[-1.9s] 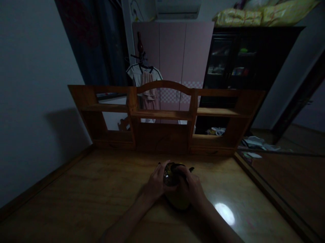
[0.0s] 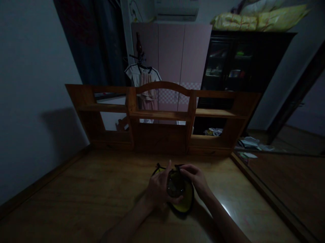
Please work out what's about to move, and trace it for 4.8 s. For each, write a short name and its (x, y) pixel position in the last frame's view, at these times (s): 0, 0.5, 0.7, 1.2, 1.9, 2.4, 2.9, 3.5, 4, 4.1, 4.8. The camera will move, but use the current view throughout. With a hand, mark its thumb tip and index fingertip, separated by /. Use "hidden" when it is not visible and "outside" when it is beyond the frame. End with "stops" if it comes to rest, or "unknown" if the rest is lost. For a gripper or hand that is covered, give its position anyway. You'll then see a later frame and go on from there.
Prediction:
left hand: (181, 196)/(170, 163) (180, 196)/(173, 167) (179, 195)/(173, 171) (181, 195)/(174, 171) (178, 188)/(172, 167) (178, 190)/(173, 168) (179, 193)/(174, 171) (179, 193)/(174, 170) (180, 194)/(175, 171) (180, 193)/(175, 171) (180, 196)/(177, 174)
right hand: (182, 171)/(181, 169) (178, 174)/(175, 172) (177, 174)/(174, 173) (179, 173)/(176, 174) (180, 172)/(176, 166) (180, 172)/(176, 167) (179, 176)/(177, 171) (180, 174)/(176, 169) (180, 175)/(177, 169) (180, 176)/(177, 169) (179, 177)/(177, 173)

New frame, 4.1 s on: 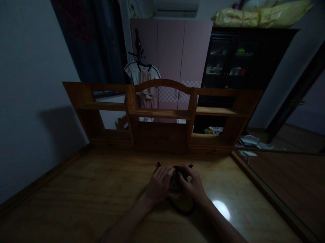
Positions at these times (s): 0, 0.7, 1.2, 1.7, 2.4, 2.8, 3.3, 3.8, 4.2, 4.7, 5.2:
small clear glass cup: (175, 182) (176, 185) (173, 179) (168, 167) (171, 171) (170, 173) stops
yellow and grey cleaning cloth: (182, 198) (183, 199) (181, 196) (179, 188) (177, 191) stops
left hand: (180, 192)/(176, 169) (181, 194)/(177, 172) (178, 188)/(172, 166) (171, 174)/(166, 157) (168, 175)/(171, 161) (171, 178)/(171, 163) (171, 177)/(170, 161) (170, 177)/(169, 160) (169, 176)/(170, 161) stops
right hand: (180, 174)/(177, 168) (179, 175)/(177, 171) (178, 174)/(176, 166) (188, 165)/(185, 164) (181, 173)/(178, 168) (179, 177)/(174, 166) (178, 179)/(173, 167) (176, 185)/(171, 168) (178, 184)/(172, 168) (178, 183)/(169, 173) (177, 184)/(170, 170)

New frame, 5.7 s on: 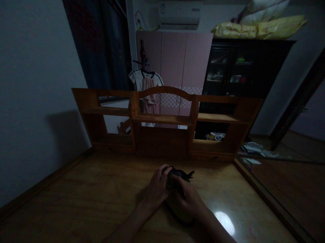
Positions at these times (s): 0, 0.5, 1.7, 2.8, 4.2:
left hand: (167, 184)/(172, 168) (167, 184)/(172, 168) (167, 183)/(172, 168) (172, 187)/(173, 170) (179, 190)/(171, 166)

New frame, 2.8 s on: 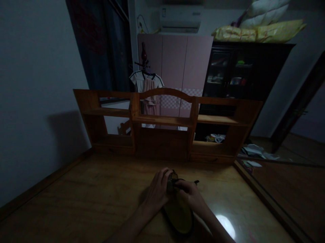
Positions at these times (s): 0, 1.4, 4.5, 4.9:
small clear glass cup: (172, 184) (172, 180) (169, 165) (171, 171)
yellow and grey cleaning cloth: hidden (179, 200) hidden (177, 188)
left hand: (171, 189)/(172, 171) (179, 192)/(170, 168) (175, 167)/(167, 157) (176, 177)/(166, 161)

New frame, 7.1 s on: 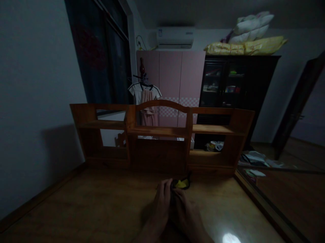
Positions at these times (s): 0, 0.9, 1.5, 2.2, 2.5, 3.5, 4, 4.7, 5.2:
yellow and grey cleaning cloth: (180, 187) (176, 204) (175, 204) (176, 190) (178, 191) stops
right hand: (178, 200)/(174, 190) (178, 198)/(176, 184) (174, 202)/(177, 181) (170, 211)/(168, 189) (171, 213)/(168, 190) (169, 213)/(171, 189) (170, 211)/(167, 189) (171, 216)/(169, 191) (172, 213)/(169, 191)

